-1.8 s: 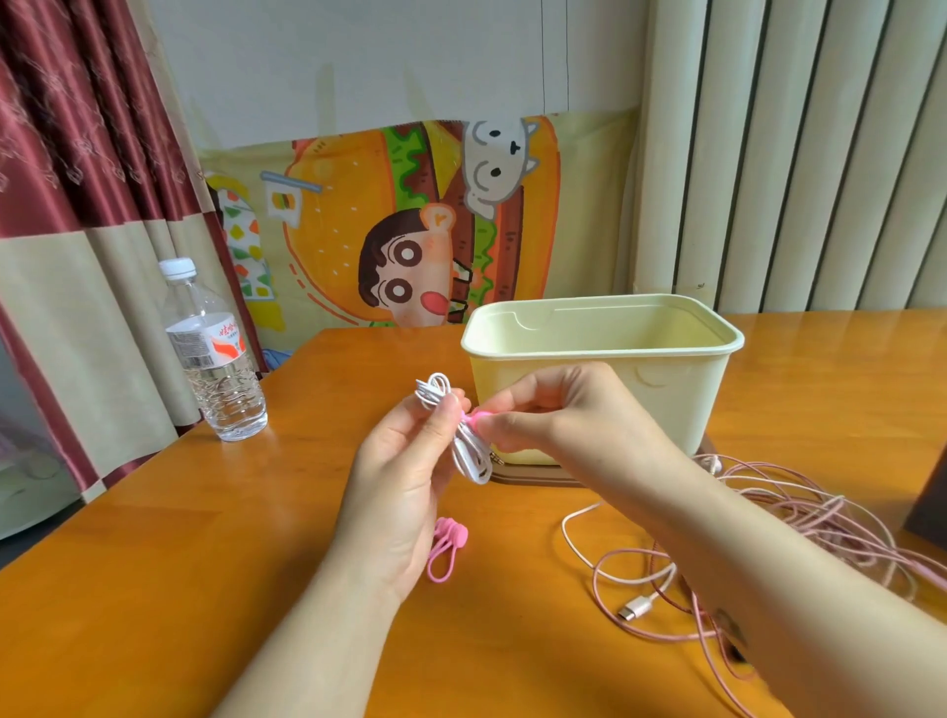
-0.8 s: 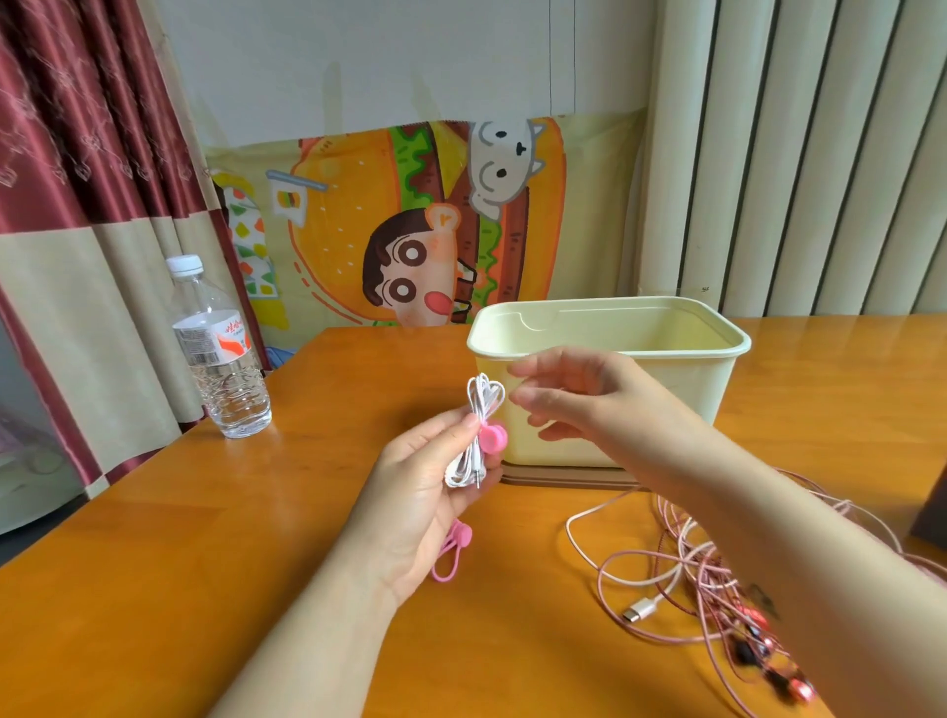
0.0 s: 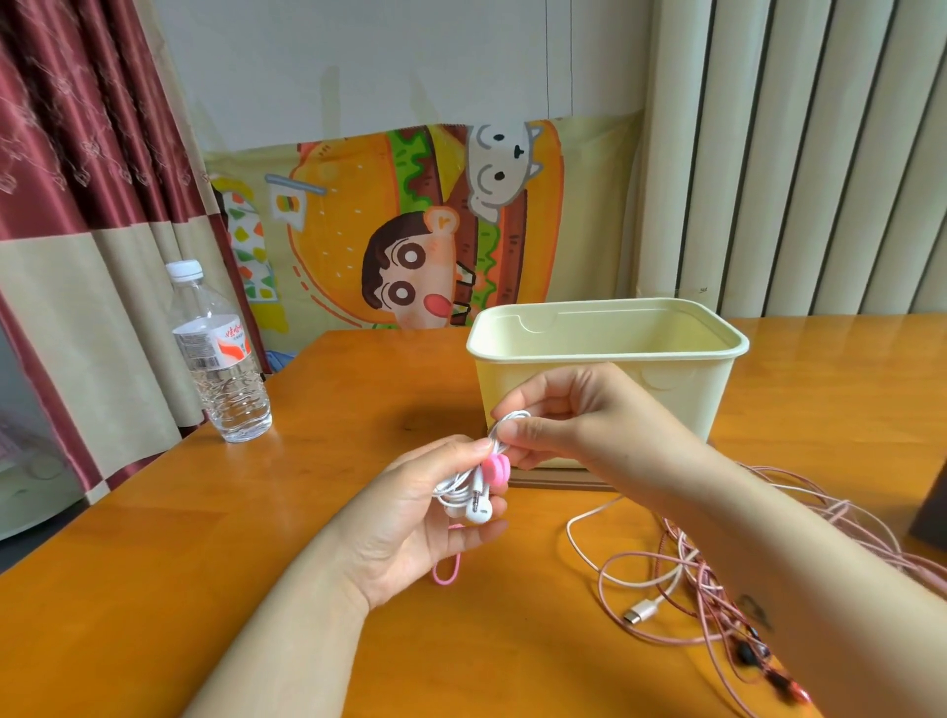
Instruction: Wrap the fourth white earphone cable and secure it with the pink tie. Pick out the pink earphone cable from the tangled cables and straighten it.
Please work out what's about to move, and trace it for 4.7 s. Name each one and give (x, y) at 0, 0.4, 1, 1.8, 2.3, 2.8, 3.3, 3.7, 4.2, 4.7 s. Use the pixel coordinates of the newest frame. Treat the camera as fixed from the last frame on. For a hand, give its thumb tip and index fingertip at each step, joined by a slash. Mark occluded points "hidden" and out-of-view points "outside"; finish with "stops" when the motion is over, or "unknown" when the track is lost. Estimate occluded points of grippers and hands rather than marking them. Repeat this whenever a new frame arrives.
coiled white earphones with pink tie: (482, 474) (482, 451) (484, 445) hidden hidden hidden hidden hidden hidden hidden
pale pink earphone cable: (658, 573) (658, 573) (658, 573) (658, 573) (857, 675) (778, 613) outside hidden hidden hidden
tangle of red and pink earphones: (725, 600) (725, 600) (725, 600) (725, 600) (725, 600) (813, 642) (829, 605) (747, 560) stops
left hand: (504, 450)/(507, 467) (488, 438)/(494, 427) (478, 427)/(500, 429) (518, 526)/(525, 508) (655, 611)/(668, 593) (636, 607)/(658, 596) (654, 426)/(669, 399) (711, 151)/(764, 171) outside unknown
right hand: (495, 434)/(492, 427) (497, 422)/(496, 424) (507, 417)/(506, 412) (601, 387)/(584, 381) (775, 545)/(753, 539) (777, 573)/(796, 584) (767, 314)/(756, 330) (896, 64)/(866, 90) (931, 243)/(896, 299) outside

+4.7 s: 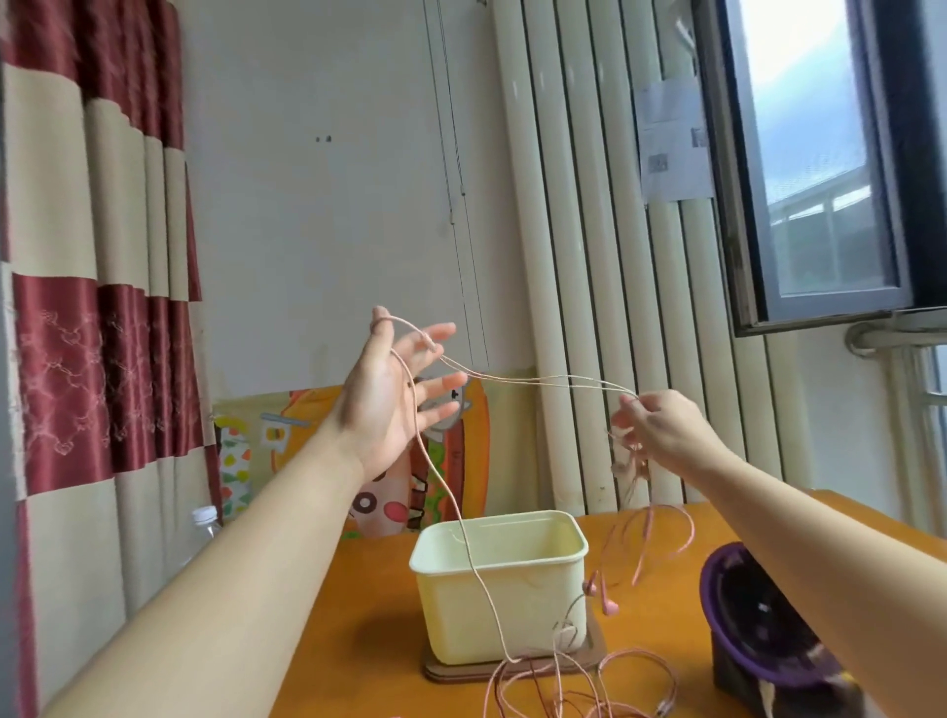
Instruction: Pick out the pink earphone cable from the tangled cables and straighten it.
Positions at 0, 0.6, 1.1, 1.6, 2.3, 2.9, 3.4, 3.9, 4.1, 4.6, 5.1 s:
pale pink earphone cable: (488, 378) (537, 495) (543, 484) (493, 459) (509, 412) (445, 387) (290, 552) (287, 595) (304, 623) (322, 640) (345, 618)
left hand: (381, 309)/(462, 324) (488, 404)/(528, 430) (485, 417)/(515, 424) (457, 342)/(493, 346) (452, 471)/(460, 450) (499, 464)/(466, 420) (287, 569)/(301, 552) (264, 613)/(263, 577) (285, 632)/(296, 609) (364, 594)/(401, 673) (310, 575)/(302, 626)
right hand: (619, 398)/(606, 430) (613, 451)/(602, 474) (616, 478)/(605, 497) (477, 632)/(483, 637) (554, 350)/(532, 369) (434, 334)/(405, 359) (324, 523)/(344, 535) (372, 522)/(374, 534) (377, 566)/(376, 572) (393, 572)/(381, 573) (500, 607)/(483, 619)

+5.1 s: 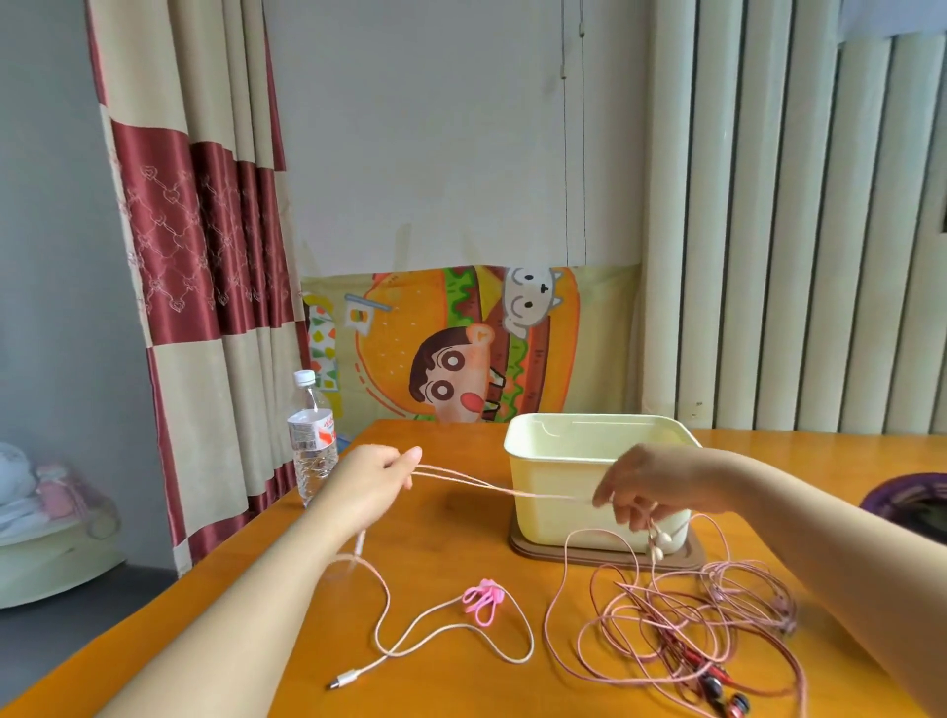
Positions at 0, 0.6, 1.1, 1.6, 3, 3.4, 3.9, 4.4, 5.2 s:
pale pink earphone cable: (473, 483) (518, 412) (525, 385) (518, 310) (529, 387) (511, 452) (525, 445) (533, 482) (517, 349)
left hand: (416, 440)/(409, 486) (524, 338)/(532, 395) (517, 350)/(523, 391) (483, 292)/(484, 306) (509, 330)/(535, 348) (487, 365)/(514, 375) (479, 372)/(503, 373) (501, 402)/(526, 406) (479, 328)/(510, 335)
right hand: (615, 500)/(593, 508) (527, 408)/(517, 446) (537, 382)/(523, 447) (529, 309)/(503, 331) (563, 453)/(554, 475) (555, 582)/(533, 548) (561, 535)/(580, 521) (602, 528)/(600, 522) (537, 406)/(539, 410)

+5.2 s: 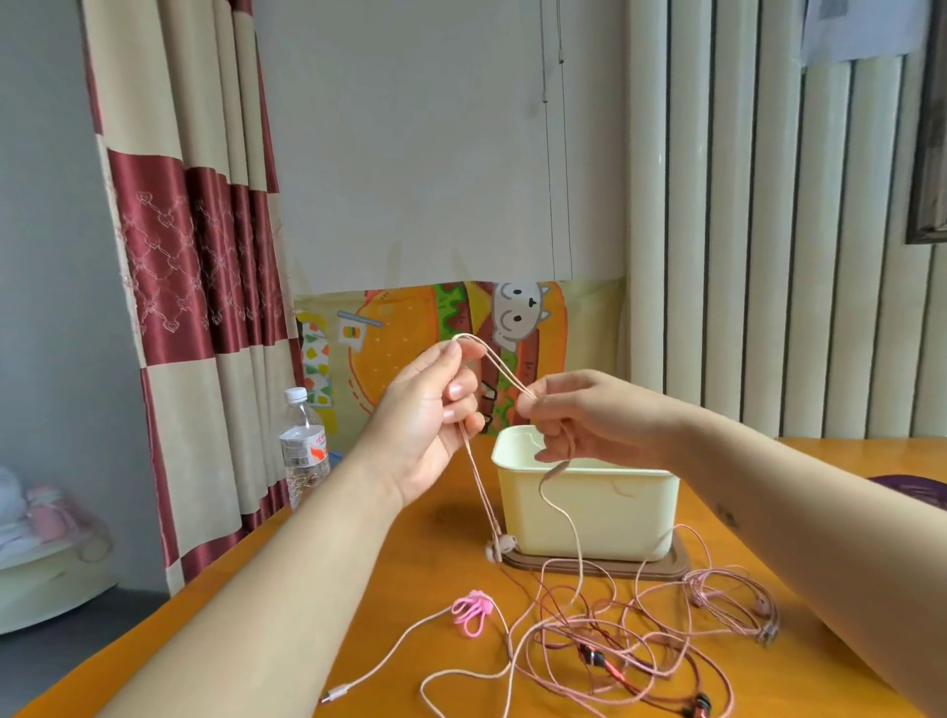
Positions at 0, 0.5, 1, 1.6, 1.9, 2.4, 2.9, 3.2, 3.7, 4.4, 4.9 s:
pale pink earphone cable: (494, 364) (490, 435) (495, 458) (528, 530) (550, 555) (549, 540) (552, 533) (547, 524) (530, 472) (457, 344) (442, 400)
left hand: (458, 345)/(486, 351) (457, 356)/(484, 358) (446, 393)/(475, 398) (495, 463)/(517, 485) (542, 536)/(549, 568) (564, 535)/(550, 564) (553, 536)/(545, 550) (540, 536)/(534, 561) (501, 448)/(508, 467) (401, 372)/(421, 389) (440, 389)/(457, 419)
right hand: (514, 418)/(517, 422) (516, 586)/(500, 563) (526, 594)/(530, 571) (584, 597)/(601, 574) (577, 574)/(579, 588) (576, 549)/(568, 551) (589, 571)/(594, 557) (572, 544)/(582, 547) (550, 509)/(559, 522) (533, 334)/(522, 372) (440, 423)/(443, 424)

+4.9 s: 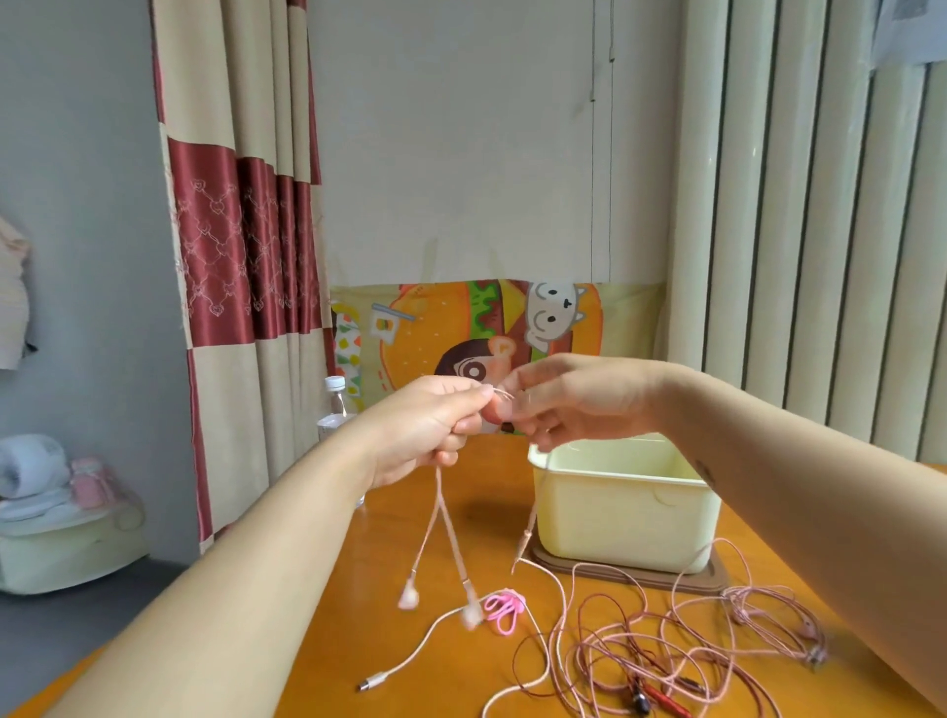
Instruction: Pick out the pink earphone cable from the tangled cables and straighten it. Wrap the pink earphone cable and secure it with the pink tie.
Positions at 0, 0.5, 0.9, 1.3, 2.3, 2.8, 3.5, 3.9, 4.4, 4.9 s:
pale pink earphone cable: (496, 397) (484, 364) (442, 466) (469, 494) (452, 510) (494, 539) (498, 541) (467, 506) (472, 506) (488, 526)
left hand: (493, 386)/(510, 417) (439, 361)/(442, 385) (399, 389)/(413, 378) (462, 467)/(486, 475) (436, 468)/(454, 456) (494, 509)/(524, 527) (509, 514)/(528, 529) (472, 479)/(501, 467) (472, 482)/(492, 489) (492, 489)/(524, 499)
right hand: (495, 420)/(495, 421) (537, 354)/(534, 377) (468, 481)/(474, 504) (469, 452)/(481, 483) (475, 546)/(474, 573) (498, 510)/(501, 515) (496, 500)/(504, 499) (482, 500)/(496, 527) (485, 495)/(490, 524) (494, 480)/(501, 511)

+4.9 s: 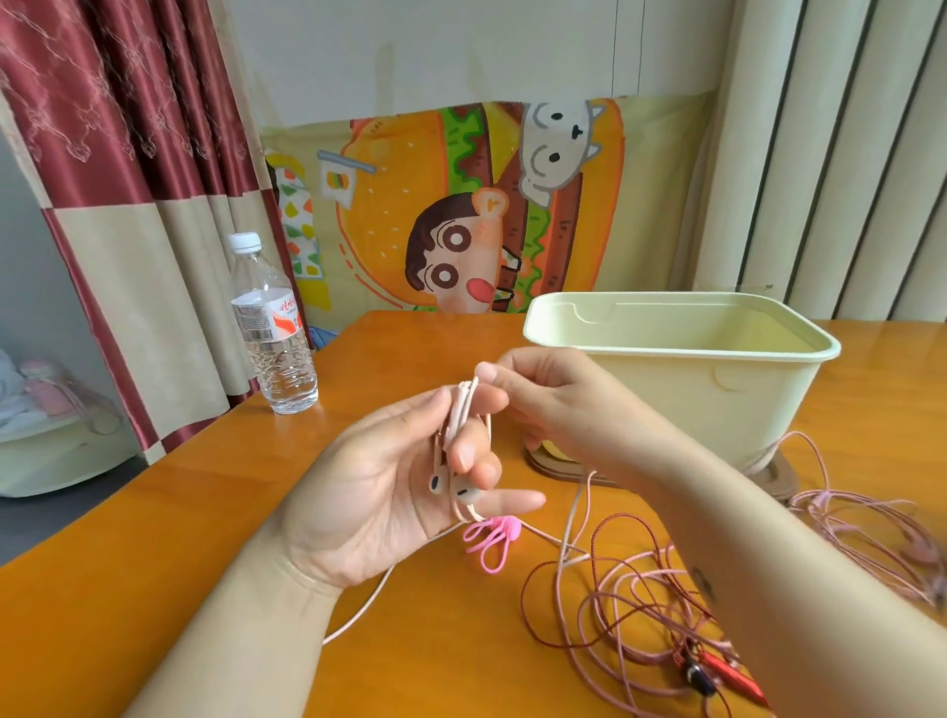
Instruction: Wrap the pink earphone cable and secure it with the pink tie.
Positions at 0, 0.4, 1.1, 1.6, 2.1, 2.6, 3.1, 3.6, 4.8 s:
pale pink earphone cable: (459, 441) (398, 390) (462, 447) (399, 395) (456, 434) (416, 397) (452, 434) (463, 462) (460, 438)
left hand: (461, 382)/(520, 397) (375, 353)/(419, 330) (475, 402)/(513, 428) (380, 352)/(427, 343) (448, 390)/(505, 408) (399, 363)/(442, 336) (447, 392)/(503, 401) (471, 414)/(506, 440) (437, 374)/(456, 405)
right hand: (470, 366)/(483, 414) (436, 454)/(434, 489) (480, 339)/(508, 377) (438, 464)/(434, 501) (475, 347)/(481, 400) (452, 420)/(459, 463) (480, 429)/(495, 451) (463, 431)/(480, 426) (468, 413)/(467, 422)

